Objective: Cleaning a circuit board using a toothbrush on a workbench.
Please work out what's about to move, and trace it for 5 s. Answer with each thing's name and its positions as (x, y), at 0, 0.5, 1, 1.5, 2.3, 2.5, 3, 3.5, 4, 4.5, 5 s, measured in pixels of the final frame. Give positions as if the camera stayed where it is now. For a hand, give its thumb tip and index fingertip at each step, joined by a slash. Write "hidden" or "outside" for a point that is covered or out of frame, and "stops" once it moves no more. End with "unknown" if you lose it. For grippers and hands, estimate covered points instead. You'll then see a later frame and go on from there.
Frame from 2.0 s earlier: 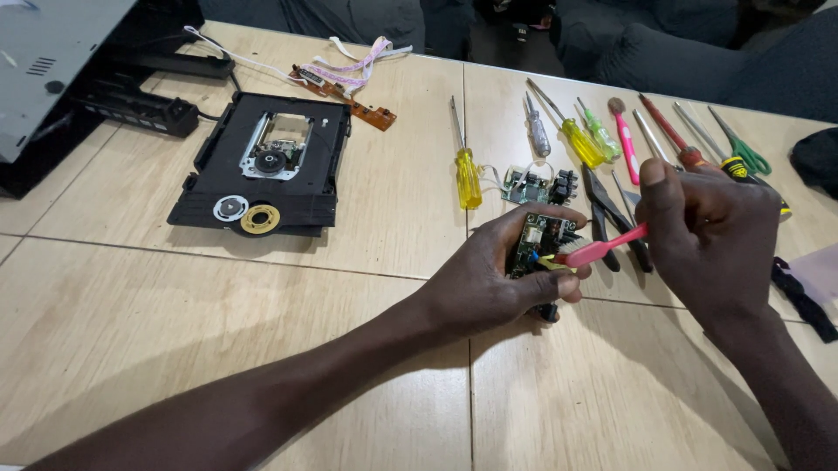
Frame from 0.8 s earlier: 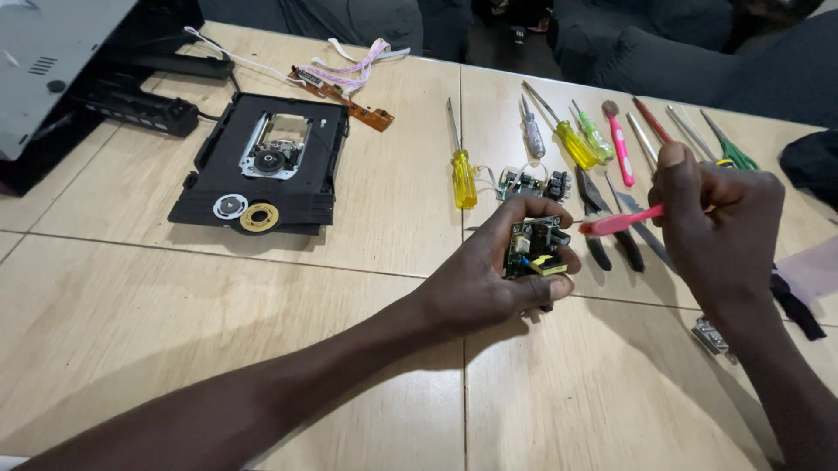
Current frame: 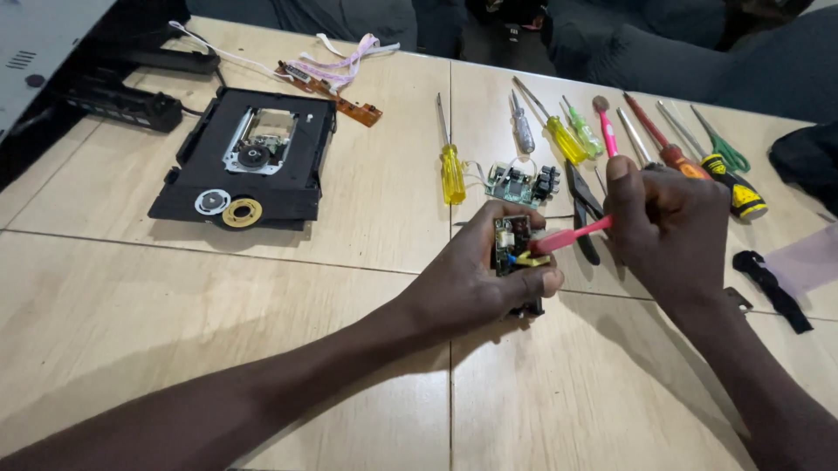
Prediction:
pink toothbrush: (592, 229) (582, 239) (581, 240) (583, 239) (583, 240) (583, 240) (584, 241) (590, 236) (579, 247) (589, 241) (590, 241)
right hand: (615, 159)/(633, 237) (598, 171)/(615, 245) (598, 171)/(609, 243) (598, 170)/(619, 244) (599, 169)/(615, 245) (600, 170)/(615, 245) (600, 169)/(613, 243) (608, 168)/(614, 240) (588, 178)/(604, 253) (605, 168)/(616, 245) (602, 170)/(615, 243)

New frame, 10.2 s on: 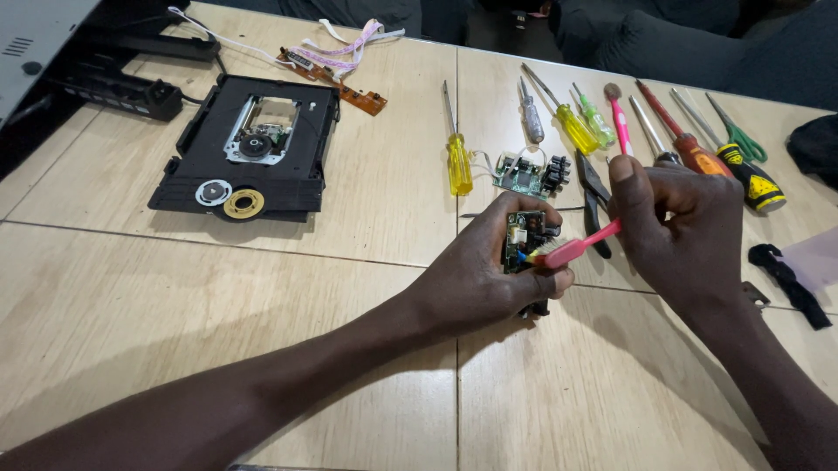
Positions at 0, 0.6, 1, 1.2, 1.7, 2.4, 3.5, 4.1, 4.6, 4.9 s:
pink toothbrush: (602, 234) (602, 234) (610, 223) (649, 197) (633, 203) (618, 220) (611, 224) stops
right hand: (617, 160)/(634, 240) (618, 159)/(635, 239) (631, 147)/(640, 228) (678, 122)/(658, 198) (667, 130)/(680, 212) (647, 140)/(669, 229) (629, 150)/(654, 231) stops

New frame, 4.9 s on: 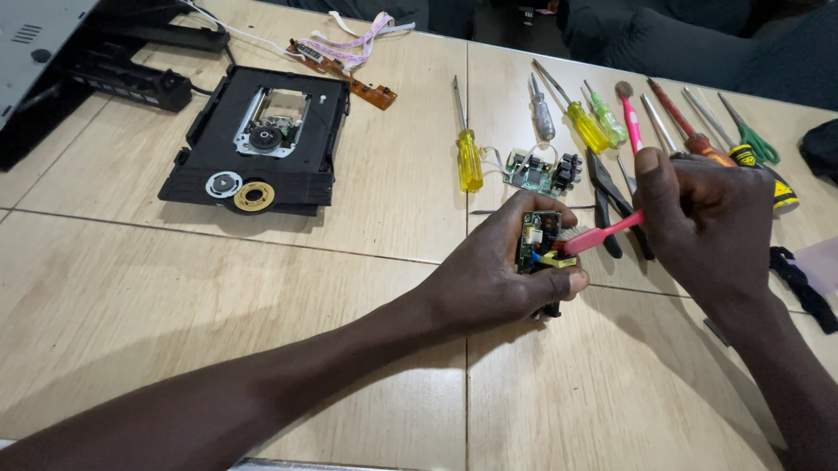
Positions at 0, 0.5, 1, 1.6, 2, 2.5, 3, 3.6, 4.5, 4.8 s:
pink toothbrush: (623, 224) (623, 224) (623, 225) (623, 225) (623, 225) (623, 225) (623, 225) (660, 208) (661, 197) (652, 197)
circuit board with yellow transformer: (543, 256) (544, 257) (544, 256) (544, 256) (544, 256) (544, 256) (544, 257) (548, 255) (541, 245) (534, 237)
left hand: (584, 279)/(571, 223) (586, 279)/(572, 225) (584, 279)/(573, 225) (586, 280)/(574, 224) (586, 281)/(572, 224) (587, 281)/(573, 226) (586, 280)/(573, 223) (585, 282)/(572, 230) (588, 281)/(559, 210) (574, 279)/(546, 204)
right hand: (644, 148)/(664, 231) (643, 149)/(665, 233) (640, 151)/(662, 234) (642, 149)/(664, 232) (643, 148)/(667, 232) (646, 148)/(664, 233) (645, 148)/(664, 232) (690, 126)/(684, 213) (702, 129)/(705, 212) (686, 129)/(690, 200)

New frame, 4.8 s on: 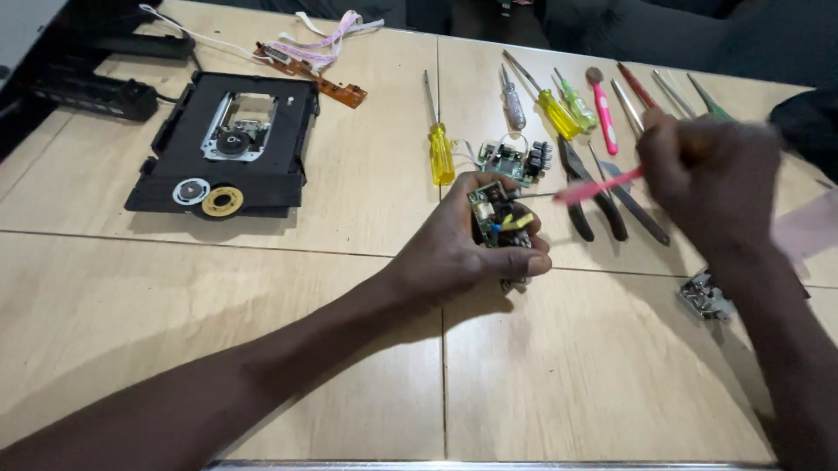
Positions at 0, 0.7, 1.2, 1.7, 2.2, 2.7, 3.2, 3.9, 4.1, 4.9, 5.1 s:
pink toothbrush: (621, 179) (627, 183) (588, 218) (579, 210) (581, 215) (635, 169) (590, 207) (609, 185) (581, 211) (585, 217) (632, 176)
circuit board with yellow transformer: (503, 225) (512, 208) (521, 217) (513, 216) (515, 214) (508, 193) (510, 196) (509, 189) (522, 201) (527, 214) (523, 207)
left hand: (540, 263)/(515, 192) (549, 261)/(508, 171) (562, 283)/(515, 194) (555, 272)/(505, 191) (555, 267)/(513, 190) (537, 244)/(500, 162) (541, 258)/(499, 169) (548, 251)/(503, 156) (554, 255)/(512, 170) (547, 259)/(530, 191) (538, 258)/(517, 182)
right hand: (649, 109)/(657, 180) (660, 105)/(653, 182) (596, 149)/(637, 216) (591, 146)/(616, 221) (590, 151)/(615, 224) (671, 101)/(660, 181) (615, 136)/(653, 209) (632, 127)/(639, 197) (604, 146)/(635, 219) (607, 147)/(647, 220) (673, 102)/(660, 164)

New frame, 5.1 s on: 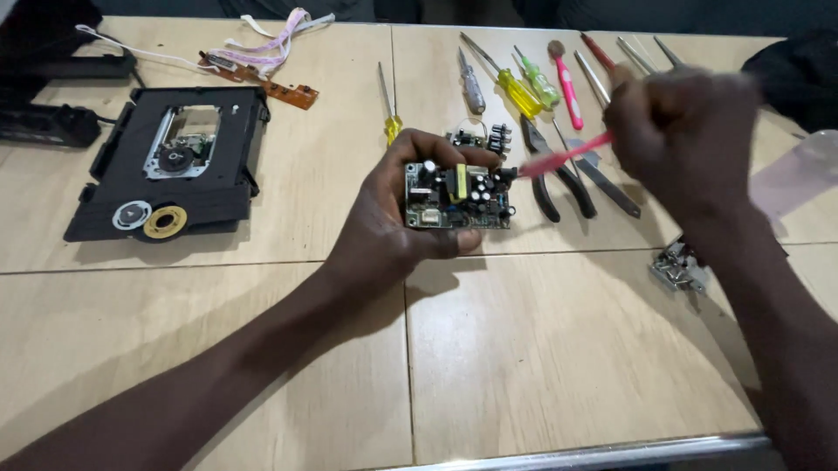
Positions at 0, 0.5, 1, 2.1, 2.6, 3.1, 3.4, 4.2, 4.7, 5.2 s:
pink toothbrush: (585, 149) (545, 192) (538, 194) (540, 195) (533, 197) (535, 196) (535, 197) (535, 195) (516, 208) (560, 145)
circuit board with yellow transformer: (458, 195) (465, 220) (471, 224) (468, 226) (465, 226) (465, 225) (465, 226) (465, 226) (457, 211) (450, 204)
left hand: (479, 247)/(450, 170) (486, 269)/(464, 199) (470, 273)/(478, 207) (461, 275)/(475, 198) (468, 270)/(474, 201) (464, 272)/(474, 201) (463, 271)/(476, 198) (462, 273)/(473, 198) (481, 252)/(463, 188) (451, 254)/(450, 175)
right hand: (617, 68)/(612, 134) (562, 112)/(599, 183) (556, 123)/(575, 183) (541, 130)/(572, 193) (536, 130)/(591, 194) (537, 131)/(596, 191) (535, 133)/(586, 196) (535, 132)/(583, 198) (519, 147)/(538, 210) (594, 77)/(597, 143)

